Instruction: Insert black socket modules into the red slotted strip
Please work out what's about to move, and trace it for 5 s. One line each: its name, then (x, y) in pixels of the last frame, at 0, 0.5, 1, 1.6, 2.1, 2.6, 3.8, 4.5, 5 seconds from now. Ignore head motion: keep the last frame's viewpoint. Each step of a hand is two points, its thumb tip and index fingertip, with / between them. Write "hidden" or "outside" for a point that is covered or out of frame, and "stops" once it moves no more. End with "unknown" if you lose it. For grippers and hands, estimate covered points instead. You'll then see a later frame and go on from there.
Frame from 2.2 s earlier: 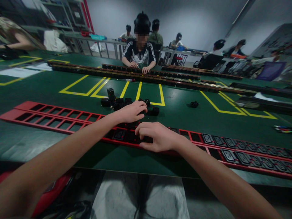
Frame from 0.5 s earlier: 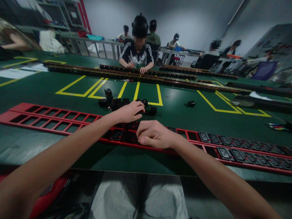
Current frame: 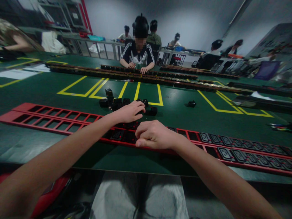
left hand: (142, 115)/(144, 114) (142, 114)/(145, 112) (142, 114)/(146, 110) (142, 114)/(147, 110) (141, 114)/(147, 111) (140, 114)/(147, 111) (139, 112)/(149, 108) stops
right hand: (135, 145)/(141, 145) (137, 143)/(146, 145) (138, 144)/(147, 146) (135, 145)/(142, 145) (135, 145)/(142, 145) (134, 145)/(141, 144) (134, 137)/(138, 138) (148, 116)/(148, 110) (149, 118)/(149, 112)

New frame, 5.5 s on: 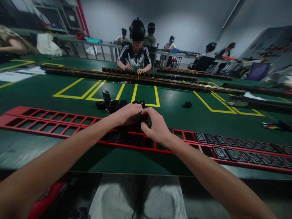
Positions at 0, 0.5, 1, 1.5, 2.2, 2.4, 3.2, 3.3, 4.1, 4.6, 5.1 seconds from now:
long red slotted strip: (154, 139) (154, 139) (154, 139) (154, 139) (163, 140) (164, 140) (140, 133) (139, 133) (145, 133) stops
black socket module: (144, 117) (147, 113) (147, 114) (156, 142) hidden hidden hidden hidden (190, 146) stops
black socket module: (151, 112) (151, 112) (151, 112) (151, 112) (151, 112) (151, 112) (151, 112) (151, 112) (154, 112) (155, 111) (157, 112)
left hand: (137, 118)/(141, 117) (134, 115)/(137, 114) (129, 118)/(133, 115) (133, 117)/(134, 118) (142, 152)/(150, 122) (141, 150)/(150, 121) (111, 142)/(123, 117) (111, 143)/(122, 117) (144, 122)/(137, 125) stops
right hand: (143, 123)/(142, 117) (148, 117)/(149, 111) (149, 119)/(149, 112) (153, 146)/(149, 140) (176, 158)/(168, 126) (184, 159)/(170, 127) (152, 152)/(145, 122) (151, 154)/(146, 121) (154, 114)/(154, 111) (157, 110)/(152, 110) (153, 110)/(155, 111)

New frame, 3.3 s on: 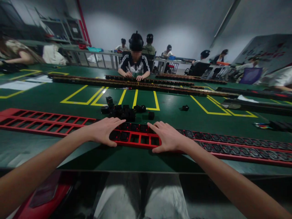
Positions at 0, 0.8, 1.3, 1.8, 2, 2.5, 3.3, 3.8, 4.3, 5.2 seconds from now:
black socket module: (151, 115) (154, 115) (156, 115) (157, 115) (157, 119) (156, 121) (155, 121) (155, 121) (155, 120) (157, 119)
left hand: (116, 144)/(125, 120) (145, 125)/(139, 128) stops
right hand: (153, 153)/(147, 123) (154, 117)/(155, 115) (157, 113)/(152, 113) (154, 114)/(155, 115) (153, 115)/(157, 118) (155, 116)/(153, 119) (154, 117)/(151, 120) (155, 117)/(151, 120) (155, 115)/(150, 116) (152, 120)/(153, 120)

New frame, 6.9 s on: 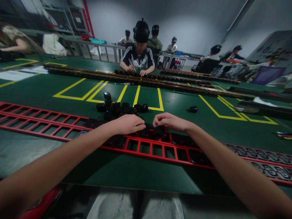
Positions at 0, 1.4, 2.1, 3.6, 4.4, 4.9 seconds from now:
black socket module: (159, 131) (156, 132) (154, 135) stops
black socket module: hidden hidden (138, 114) (150, 120) (150, 121) (150, 123)
left hand: (145, 127)/(139, 130) (145, 127)/(139, 130) (135, 114)/(140, 114) (146, 123)/(153, 117) (147, 125)/(147, 122) (149, 127)/(146, 122)
right hand: (158, 125)/(159, 125) (153, 129)/(154, 128) (153, 134)/(157, 132) (153, 129)/(152, 123) (153, 129)/(149, 120) (152, 127)/(154, 125)

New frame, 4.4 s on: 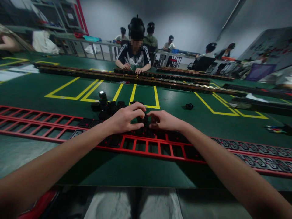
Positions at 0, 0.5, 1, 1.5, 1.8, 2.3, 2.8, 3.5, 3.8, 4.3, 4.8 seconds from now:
black socket module: (146, 120) (146, 121) (146, 118) (146, 122) (146, 122) (150, 119) (155, 115) (163, 132) (162, 133) stops
left hand: (142, 124)/(142, 121) (145, 125)/(141, 121) (143, 117)/(139, 118) (143, 123)/(141, 122) (141, 125)/(141, 121) (141, 118)/(140, 118) (140, 119)/(140, 121) (141, 121)/(140, 123) stops
right hand: (149, 128)/(144, 119) (148, 125)/(150, 123) (147, 121)/(156, 125) (148, 125)/(150, 120) (149, 124)/(151, 120) (151, 118)/(145, 115) (157, 114)/(152, 112) (164, 132)/(159, 128) (162, 132)/(159, 129) (161, 134)/(157, 129) (157, 131)/(158, 131)

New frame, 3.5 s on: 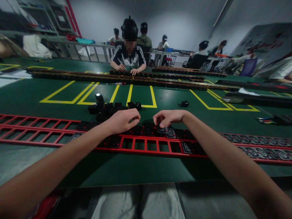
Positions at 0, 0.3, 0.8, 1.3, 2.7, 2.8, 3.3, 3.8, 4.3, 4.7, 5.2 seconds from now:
black socket module: hidden hidden hidden hidden hidden hidden hidden (124, 110) (124, 110) (126, 111) (132, 113)
left hand: (138, 120)/(138, 121) (139, 120)/(138, 122) (139, 121)/(138, 123) (139, 122)/(139, 123) (140, 126)/(138, 128) (140, 126)/(138, 127) (141, 125)/(137, 129) (141, 126)/(136, 130) (126, 115)/(130, 108) (126, 114)/(128, 109) (133, 115)/(135, 111)
right hand: (161, 128)/(157, 126) (159, 128)/(157, 126) (158, 131)/(155, 127) (155, 128)/(156, 128) (156, 134)/(155, 127) (156, 135)/(154, 127) (156, 131)/(156, 127) (153, 132)/(156, 127) (152, 128)/(155, 127) stops

